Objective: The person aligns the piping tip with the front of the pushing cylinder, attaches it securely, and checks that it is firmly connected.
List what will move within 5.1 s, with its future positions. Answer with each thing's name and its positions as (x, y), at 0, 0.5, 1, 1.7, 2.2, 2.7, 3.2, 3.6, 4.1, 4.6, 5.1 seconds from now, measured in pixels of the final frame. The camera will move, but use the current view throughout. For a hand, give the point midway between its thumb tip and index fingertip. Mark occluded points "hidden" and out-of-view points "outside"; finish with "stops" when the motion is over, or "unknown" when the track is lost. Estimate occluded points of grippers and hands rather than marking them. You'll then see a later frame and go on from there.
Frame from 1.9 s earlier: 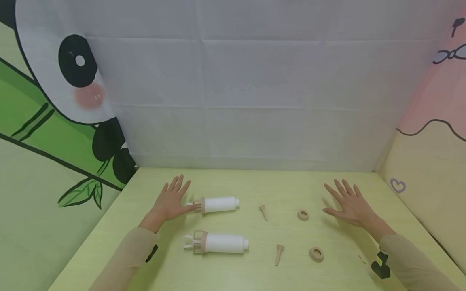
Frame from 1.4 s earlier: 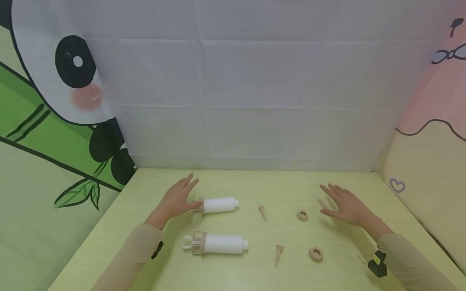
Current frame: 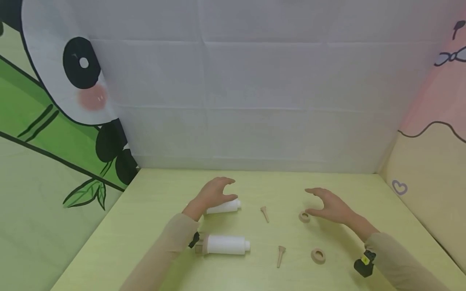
narrow beige piping tip: (265, 214) (265, 214) (265, 214) (265, 214) (265, 214) (265, 214) (270, 202) (271, 203) (274, 208) (277, 206) (278, 202)
small beige coupler ring: (304, 217) (304, 217) (304, 217) (304, 217) (304, 217) (304, 217) (304, 217) (304, 217) (310, 199) (310, 200) (310, 192)
left hand: (229, 188) (238, 192) (243, 194) (255, 193) (258, 196) (260, 199) (263, 200) stops

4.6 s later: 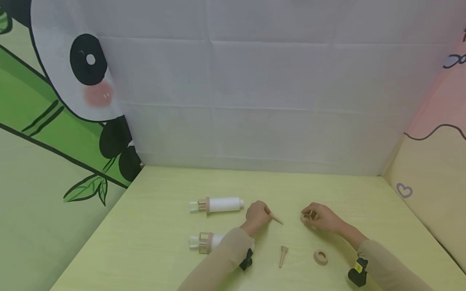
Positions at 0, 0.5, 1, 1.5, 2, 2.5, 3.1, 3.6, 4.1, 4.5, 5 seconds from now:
narrow beige piping tip: (275, 218) (277, 214) (276, 210) (272, 205) (271, 201) (262, 193) (265, 194) (266, 194) (269, 193) stops
small beige coupler ring: (307, 218) (307, 211) (304, 207) (299, 205) (290, 201) (280, 197) (277, 196) (275, 194) (274, 191) (272, 190) (271, 188)
left hand: (263, 216) (265, 212) (264, 208) (261, 203) (258, 199) (250, 193) (252, 194) (253, 193) (256, 194) (259, 191) (260, 192)
right hand: (296, 217) (296, 212) (294, 207) (288, 205) (279, 200) (270, 198) (267, 196) (265, 195) (265, 192) (263, 190) (261, 188)

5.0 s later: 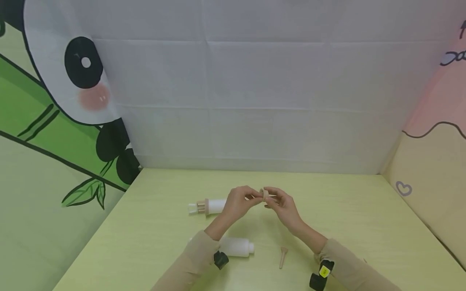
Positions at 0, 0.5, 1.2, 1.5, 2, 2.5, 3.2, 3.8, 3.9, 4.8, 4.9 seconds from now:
narrow beige piping tip: (269, 196) (269, 197) (271, 199) (271, 199) (275, 200) stops
small beige coupler ring: (264, 195) (264, 196) (266, 198) (265, 198) (268, 198) (270, 199) (270, 200) stops
left hand: (256, 198) (257, 199) (258, 200) (255, 200) (235, 195) (211, 192) (202, 201) (205, 207) (204, 207) (205, 205) (207, 204)
right hand: (258, 193) (257, 194) (258, 196) (259, 196) (262, 196) (264, 197) (264, 197) stops

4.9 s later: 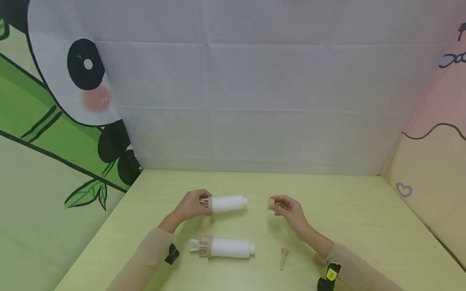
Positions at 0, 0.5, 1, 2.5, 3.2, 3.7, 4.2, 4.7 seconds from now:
slim white piping cylinder with beige plunger cap: (222, 204) (234, 195) (241, 195) stops
left hand: (208, 205) (218, 197) (225, 197) stops

